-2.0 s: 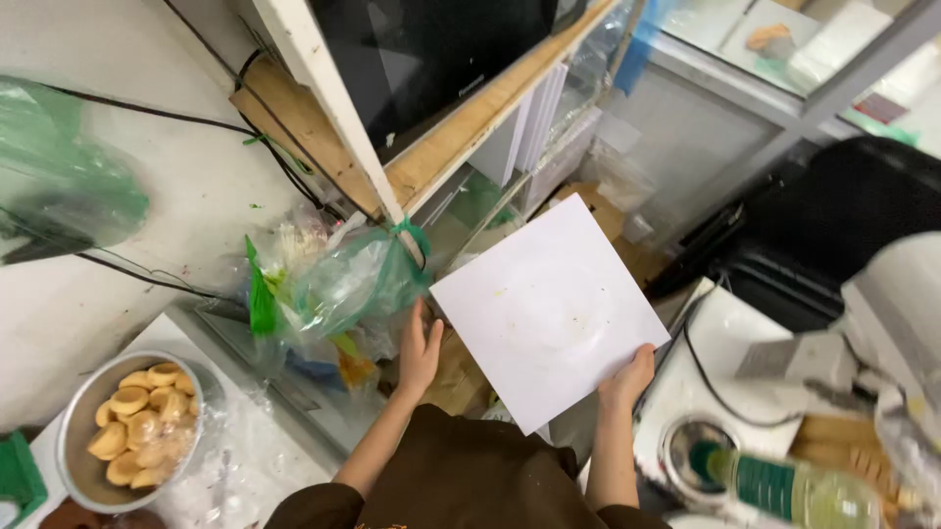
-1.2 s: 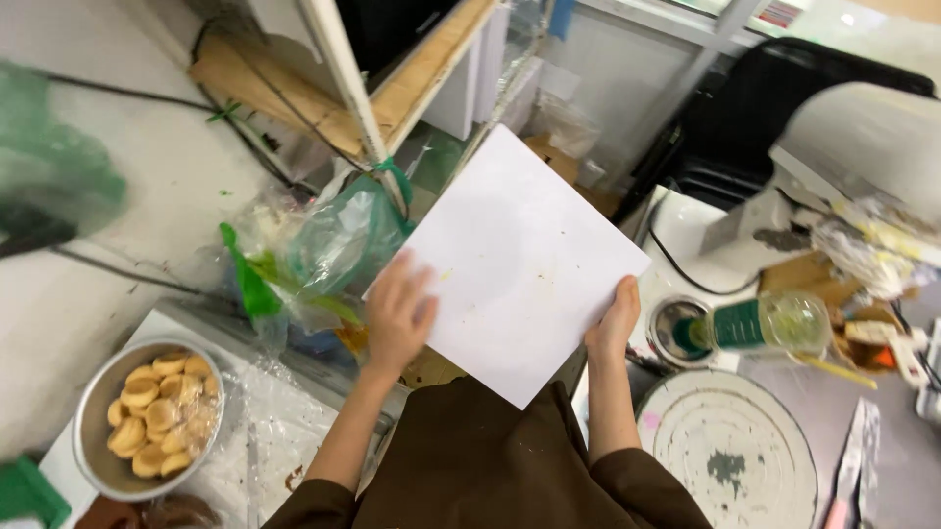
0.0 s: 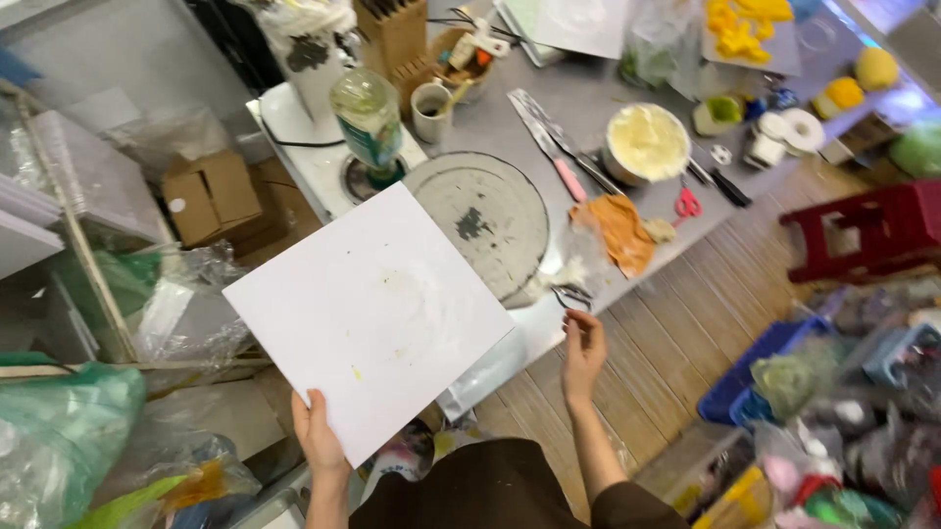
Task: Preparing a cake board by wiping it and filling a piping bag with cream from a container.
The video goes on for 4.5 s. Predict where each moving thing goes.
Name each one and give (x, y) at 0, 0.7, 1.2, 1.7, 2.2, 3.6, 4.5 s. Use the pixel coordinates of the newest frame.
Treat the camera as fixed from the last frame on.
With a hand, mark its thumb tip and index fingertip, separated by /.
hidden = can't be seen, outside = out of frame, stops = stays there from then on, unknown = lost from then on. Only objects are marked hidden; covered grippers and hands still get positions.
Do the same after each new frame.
white square cake board: (370, 319) (476, 265) (483, 214) (492, 215) (480, 209) (471, 218) (467, 210)
wide knife with black handle: (712, 175) (712, 175) (711, 177) (722, 183) (666, 191) (526, 246) (547, 217)
left hand: (313, 388)/(314, 366) (429, 304)/(418, 294) (446, 265)/(387, 254) (571, 236)/(552, 199) (460, 288)/(404, 256) (474, 301)/(402, 254) (436, 287)/(403, 268)
right hand: (573, 324)/(573, 315) (670, 371)/(672, 362) (702, 206)/(718, 184) (701, 221)/(718, 183) (654, 220)/(656, 229) (545, 260)/(552, 259) (562, 233)/(572, 243)

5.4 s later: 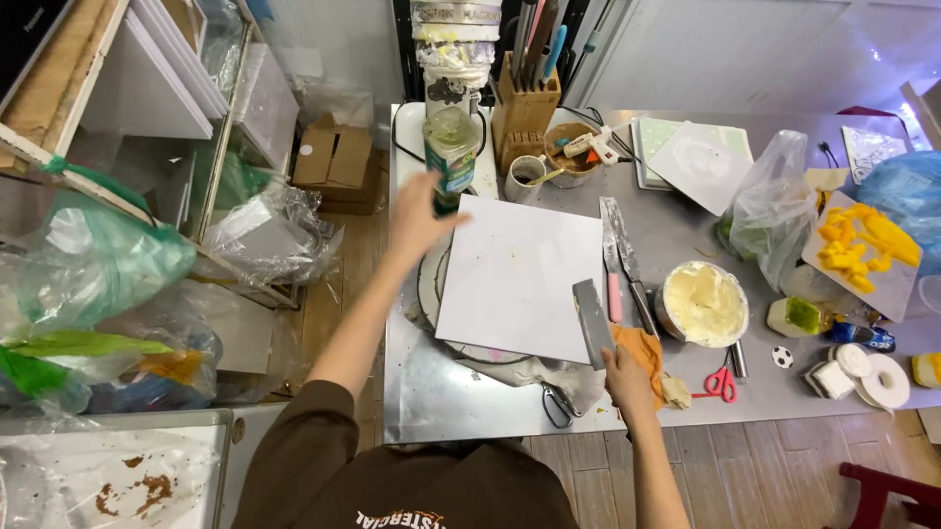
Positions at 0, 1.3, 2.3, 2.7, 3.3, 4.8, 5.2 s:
white square cake board: (522, 278) (516, 318) (510, 318) (511, 317) (504, 317) (493, 325) (486, 330)
wide knife with black handle: (594, 328) (492, 348) (509, 310) (499, 311) (465, 316) (434, 297) (555, 281)
left hand: (469, 220)/(435, 172) (480, 386)/(432, 301) (467, 377)/(413, 301) (467, 375)/(404, 307) (464, 376)/(411, 308) (471, 388)/(419, 343) (472, 385)/(421, 340)
right hand: (604, 350)/(610, 364) (516, 371)/(526, 372) (522, 330)/(535, 335) (517, 333)/(521, 335) (483, 332)/(493, 337) (446, 304)/(456, 312) (561, 298)/(568, 306)

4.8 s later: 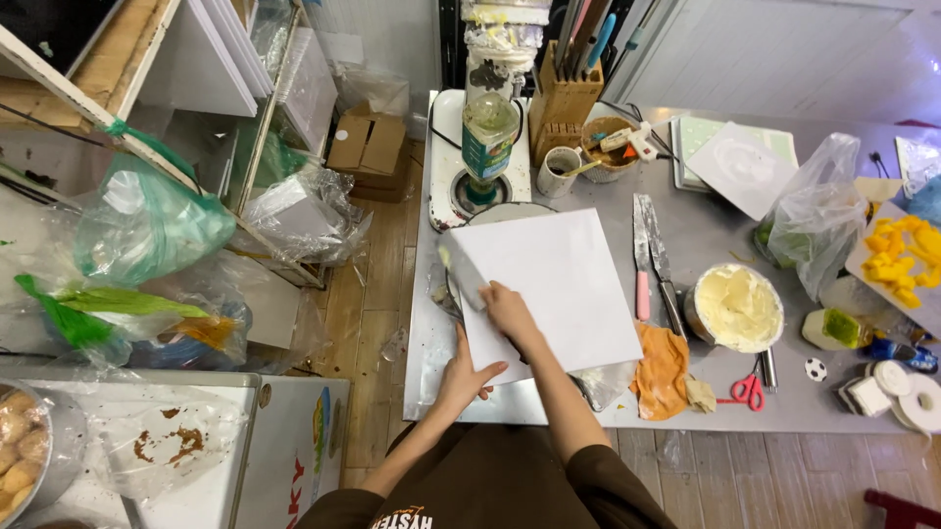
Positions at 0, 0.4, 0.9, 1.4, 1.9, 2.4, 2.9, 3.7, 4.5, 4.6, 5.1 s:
white square cake board: (544, 294) (540, 295) (561, 297) (584, 309) (578, 302) (574, 295) (533, 291) (533, 291) (533, 291) (533, 291) (518, 311)
wide knife with black handle: (470, 282) (591, 272) (536, 279) (508, 307) (617, 311) (493, 326) (560, 244) (500, 312) (516, 303) (545, 295) (551, 230)
left hand: (506, 368)/(456, 324) (507, 365)/(459, 321) (511, 366)/(462, 327) (484, 353)/(486, 333) (474, 350)/(479, 329) (441, 350)/(487, 340) (499, 322)/(472, 315) (485, 282)/(470, 272) (448, 330)/(442, 327) (445, 348)/(437, 351) (489, 350)/(444, 316)
right hand: (483, 288)/(492, 298) (596, 289)/(602, 297) (555, 306)/(552, 304) (520, 326)/(529, 330) (625, 334)/(633, 337) (512, 344)/(515, 356) (563, 259)/(571, 264) (514, 346)/(518, 341) (523, 337)/(527, 332) (547, 328)/(554, 320) (569, 246)/(574, 237)

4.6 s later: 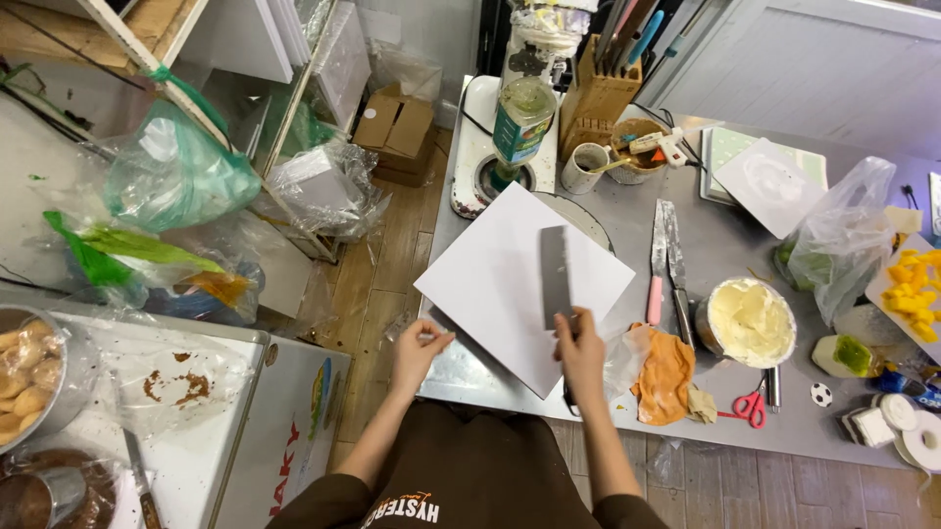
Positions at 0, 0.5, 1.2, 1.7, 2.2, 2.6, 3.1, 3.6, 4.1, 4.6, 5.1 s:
white square cake board: (523, 287) (531, 286) (541, 293) (532, 280) (534, 276) (531, 275) (530, 270) (532, 261) (538, 240) stops
wide knife with black handle: (556, 285) (566, 223) (577, 230) (561, 246) (476, 300) (606, 273) (614, 268) (512, 338) (638, 328) (780, 385) (823, 411)
orange cloth: (665, 378) (665, 378) (665, 378) (665, 378) (665, 378) (665, 378) (665, 378) (665, 378) (665, 378) (665, 378) (699, 344)
left hand: (452, 333)/(443, 335) (495, 337)/(452, 301) (497, 342)/(453, 303) (477, 327)/(448, 310) (445, 320)/(459, 307) (449, 316)/(458, 306) (438, 317)/(463, 309) (436, 316)/(471, 309) (534, 355)/(532, 332) (752, 374)/(743, 368) (701, 358)/(688, 329)
right hand: (556, 318)/(563, 311) (583, 240)/(588, 232) (593, 251)/(595, 246) (581, 282)/(577, 267) (512, 322)/(507, 305) (619, 300)/(625, 290) (625, 301)/(628, 291) (540, 362)/(543, 350) (637, 365)/(637, 345) (774, 428)/(776, 406) (812, 425)/(826, 416)

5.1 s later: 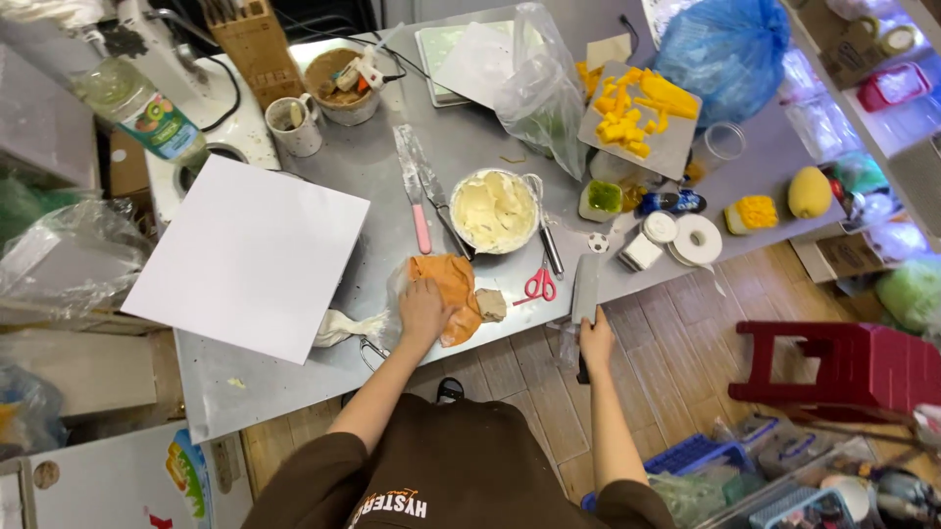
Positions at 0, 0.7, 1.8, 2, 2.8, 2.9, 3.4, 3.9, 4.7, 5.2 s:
white square cake board: (251, 257) (251, 257) (251, 257) (251, 257) (251, 257) (251, 257) (251, 257) (251, 257) (298, 310) (277, 299)
wide knife with black handle: (585, 301) (547, 309) stops
orange cloth: (447, 295) (467, 326) (349, 326) (348, 315) (385, 369) (386, 343) (370, 333) (344, 341) (289, 266) (96, 267)
left hand: (457, 306)/(433, 286) (448, 310)/(453, 282) (281, 338)/(249, 318) (277, 349)/(246, 301) (373, 275)/(355, 261) (359, 287)/(364, 270) (333, 348)/(361, 314) (297, 323)/(289, 299) (216, 346)/(209, 312) (209, 426)/(202, 357)
right hand: (584, 316)/(596, 302) (526, 320)/(470, 285) (462, 284)/(481, 280) (428, 311)/(423, 278) (363, 297)/(372, 263) (358, 274)/(374, 238) (385, 321)/(372, 295) (379, 319)/(358, 307) (297, 281)/(301, 253) (123, 292)/(91, 278)

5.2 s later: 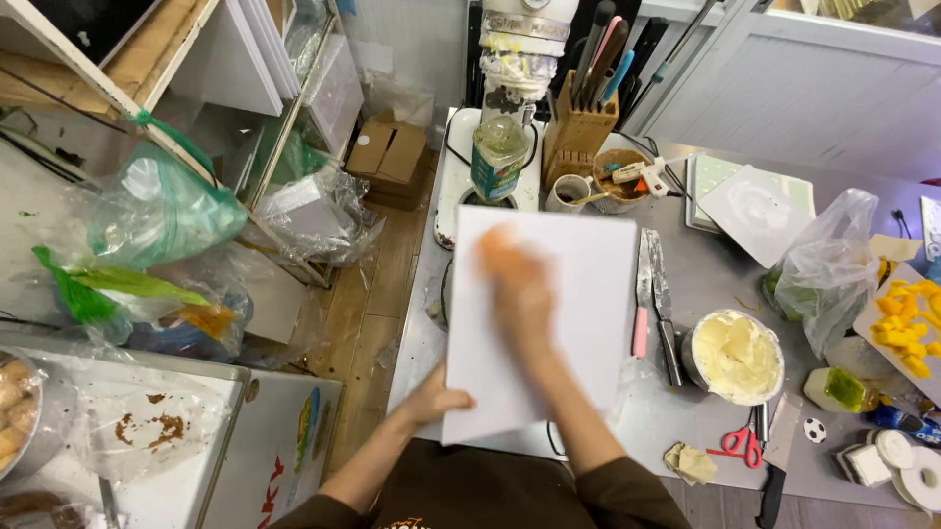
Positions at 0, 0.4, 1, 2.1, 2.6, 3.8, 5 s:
white square cake board: (540, 320) (512, 295) (544, 350) (523, 324) (514, 317) (446, 262) (457, 278)
orange cloth: (498, 251) (449, 328) (488, 223) (454, 337) (586, 239) (544, 290) (546, 271)
left hand: (466, 408)/(474, 344) (452, 384)/(452, 326) (465, 425)/(471, 351) (456, 391)/(465, 364) (458, 396)/(471, 370) (356, 343)/(388, 309) (363, 340)/(399, 310)
right hand: (500, 277)/(493, 259) (473, 332)/(451, 309) (490, 249)/(481, 216) (544, 275)/(537, 261) (579, 252)/(577, 231) (557, 310)/(552, 292) (552, 290)/(545, 264)

